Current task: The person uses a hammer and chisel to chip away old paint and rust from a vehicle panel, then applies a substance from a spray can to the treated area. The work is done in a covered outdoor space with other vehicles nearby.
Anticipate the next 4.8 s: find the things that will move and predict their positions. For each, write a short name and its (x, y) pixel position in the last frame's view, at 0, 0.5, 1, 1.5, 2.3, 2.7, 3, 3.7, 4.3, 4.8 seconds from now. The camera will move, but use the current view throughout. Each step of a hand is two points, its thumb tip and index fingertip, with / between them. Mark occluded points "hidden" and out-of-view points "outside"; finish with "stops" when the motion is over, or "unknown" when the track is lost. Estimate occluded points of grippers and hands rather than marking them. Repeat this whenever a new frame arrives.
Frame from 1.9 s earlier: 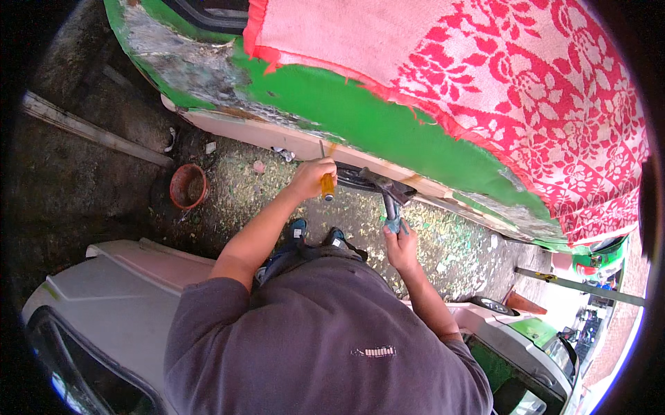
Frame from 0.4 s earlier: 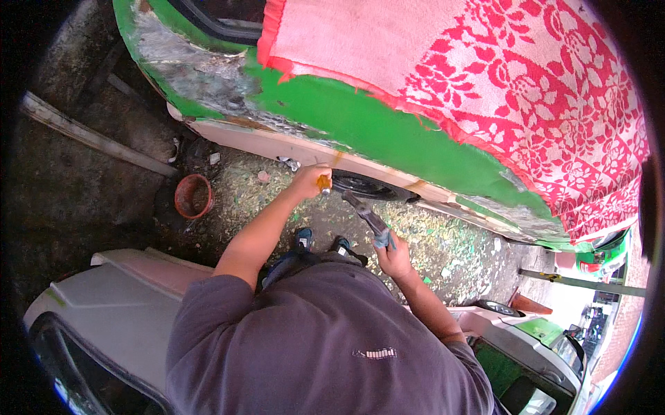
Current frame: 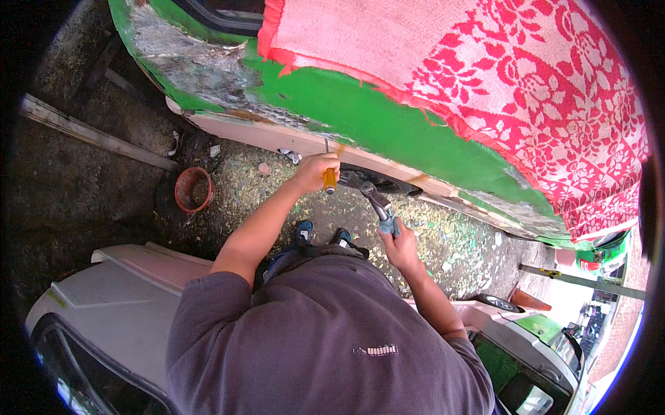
hammer with wrapped handle: (380, 205) (363, 200) (372, 203) (349, 200) (368, 208) (376, 196) (378, 198) (379, 208) stops
left hand: (337, 176)/(331, 172) (327, 167)/(324, 163) (332, 172)/(326, 167) (331, 169)/(326, 166) (329, 168)/(323, 163) (337, 174)/(332, 167) (338, 169)/(332, 164) (339, 176)/(332, 171) (349, 176)/(342, 171) (340, 177)/(334, 173)
right hand: (380, 231)/(387, 227) (366, 222)/(377, 220) (374, 227)/(383, 224) (358, 223)/(370, 219) (367, 232)/(378, 227) (374, 223)/(384, 220) (376, 222)/(385, 220) (378, 234)/(387, 228) stops

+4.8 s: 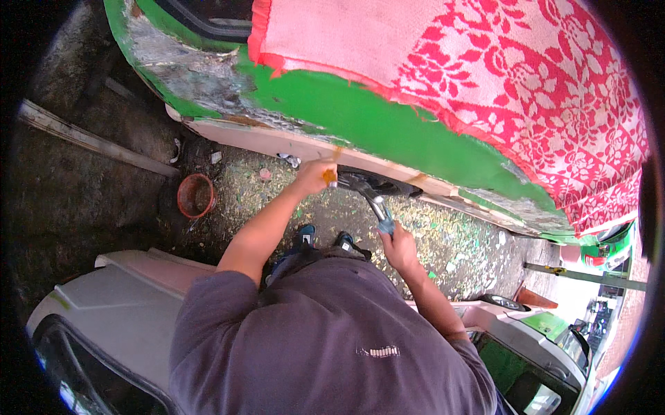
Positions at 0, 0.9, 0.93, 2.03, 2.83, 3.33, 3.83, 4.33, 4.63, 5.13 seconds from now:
yellow-handled chisel: (328, 174) (328, 175) (328, 174) (330, 175) (332, 178) (337, 176) (341, 180) (343, 179) (345, 174) (351, 181)
hammer with wrapped handle: (379, 209) (372, 209) (372, 212) (369, 215) (378, 218) (381, 217) (389, 218) (394, 212) (374, 221) (398, 214)
left hand: (337, 178)/(331, 174) (339, 174)/(330, 171) (339, 174)/(330, 171) (340, 177)/(332, 172) (342, 178)/(334, 174) (342, 180)/(339, 174) (350, 180)/(343, 175) (353, 179)/(345, 174) (353, 176)/(346, 171) (358, 187)/(354, 177)
right hand: (380, 230)/(390, 225) (376, 233)/(385, 230) (374, 236)/(383, 232) (364, 240)/(375, 237) (371, 241)/(381, 241) (376, 242)/(387, 239) (385, 241)/(394, 236) (392, 237)/(401, 233) (384, 239)/(394, 232) (395, 236)/(404, 231)

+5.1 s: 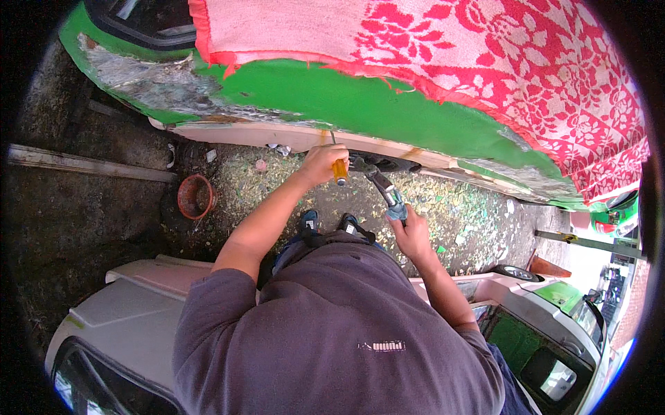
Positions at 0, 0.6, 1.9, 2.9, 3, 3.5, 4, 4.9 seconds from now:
yellow-handled chisel: (339, 166) (337, 166) (352, 161) (349, 160) (344, 159) (349, 159) stops
hammer with wrapped handle: (391, 195) (387, 195) (406, 199) (399, 198) (387, 191) (400, 196) (410, 194) (401, 189)
left hand: (346, 170)/(340, 162) (344, 168)/(338, 161) (352, 164)/(353, 159) (357, 157)/(348, 156) (353, 158)/(344, 157) (362, 156)/(350, 156) stops
right hand: (390, 219)/(399, 212) (388, 217)/(399, 214) (407, 222)/(416, 218) (399, 219)/(407, 215) (396, 217)/(404, 212) (402, 219)/(408, 213) (411, 220)/(416, 213) (405, 218)/(413, 211)

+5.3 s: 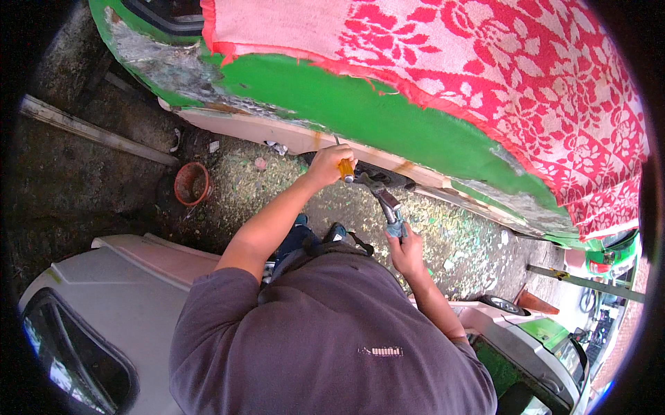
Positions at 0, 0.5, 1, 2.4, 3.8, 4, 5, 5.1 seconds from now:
yellow-handled chisel: (344, 165) (344, 167) (334, 161) (345, 174) (357, 171) (352, 170) (369, 182) (370, 177)
hammer with wrapped handle: (390, 209) (386, 200) (388, 202) (396, 207) (388, 219) (390, 211) (400, 210) (413, 219)
left hand: (356, 164)/(346, 162) (354, 165)/(345, 163) (347, 164)/(338, 162) (356, 173)/(346, 170) (366, 169)/(357, 166) (364, 169)/(355, 167) (376, 179)/(371, 177) (378, 176)/(372, 174)
right hand: (386, 233)/(394, 231) (387, 226)/(394, 221) (387, 228)/(394, 226) (391, 232)/(399, 229) (388, 239)/(398, 233) (389, 234)/(398, 230) (397, 237)/(404, 236) (403, 239)/(407, 239)

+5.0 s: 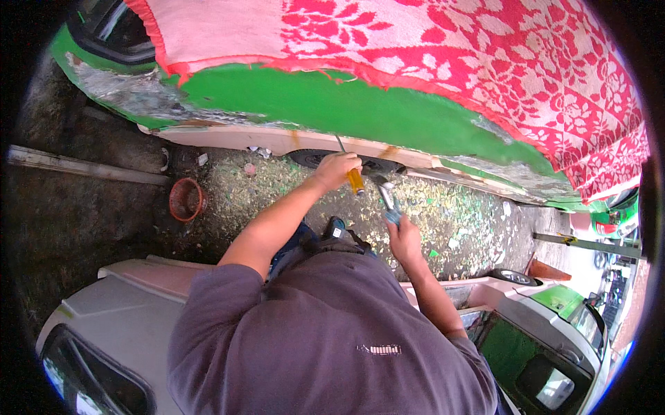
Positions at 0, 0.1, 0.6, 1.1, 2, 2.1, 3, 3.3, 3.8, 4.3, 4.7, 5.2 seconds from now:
yellow-handled chisel: (352, 173) (352, 168) (358, 159) (354, 164) (357, 166) (357, 166) (356, 165) (358, 164) (349, 171) (348, 164) (349, 164) (352, 158)
hammer with wrapped handle: (388, 197) (403, 204) (399, 207) (419, 204) (401, 220) (388, 208) (406, 206) (398, 210) (399, 201) (394, 200) (393, 207) (388, 195)
left hand: (359, 169)/(353, 168) (360, 166)/(354, 164) (363, 158)/(360, 154) (357, 162)/(356, 159) (368, 162)/(359, 162) (369, 163)/(359, 163) (367, 162)/(357, 160) (368, 162)/(358, 161) (362, 167)/(351, 166) (361, 160)/(349, 160) (362, 159)/(351, 160) (364, 151)/(354, 153)
right hand: (388, 225)/(395, 223) (394, 226)/(399, 225) (393, 228)/(397, 223) (405, 226)/(408, 229) (393, 234)/(399, 231) (390, 231)/(397, 227) (400, 230)/(407, 231) (394, 230)/(403, 228) (397, 226)/(405, 227) (392, 227)/(402, 225) (388, 233)/(398, 228) (390, 223)/(400, 219)

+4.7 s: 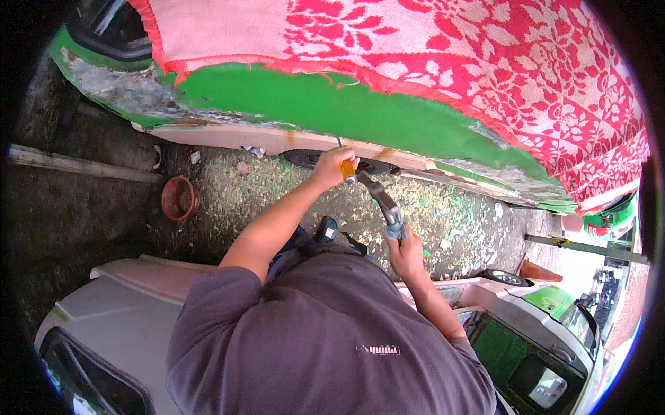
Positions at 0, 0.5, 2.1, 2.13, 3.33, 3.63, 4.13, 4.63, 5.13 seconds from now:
yellow-handled chisel: (346, 166) (349, 160) (374, 176) (374, 176) (383, 168) stops
hammer with wrapped handle: (389, 210) (384, 198) (422, 221) (424, 221) (428, 215) (430, 210) (415, 201) stops
left hand: (359, 161)/(348, 161) (360, 153)/(351, 155) (369, 179)/(368, 175) (369, 179)/(368, 175) (384, 174)/(377, 171) (386, 170)/(380, 167) stops
right hand: (384, 235)/(394, 231) (386, 226)/(395, 222) (409, 243)/(408, 250) (409, 243)/(407, 250) (417, 232)/(411, 244) (418, 224)/(410, 235) (413, 217)/(400, 226) stops

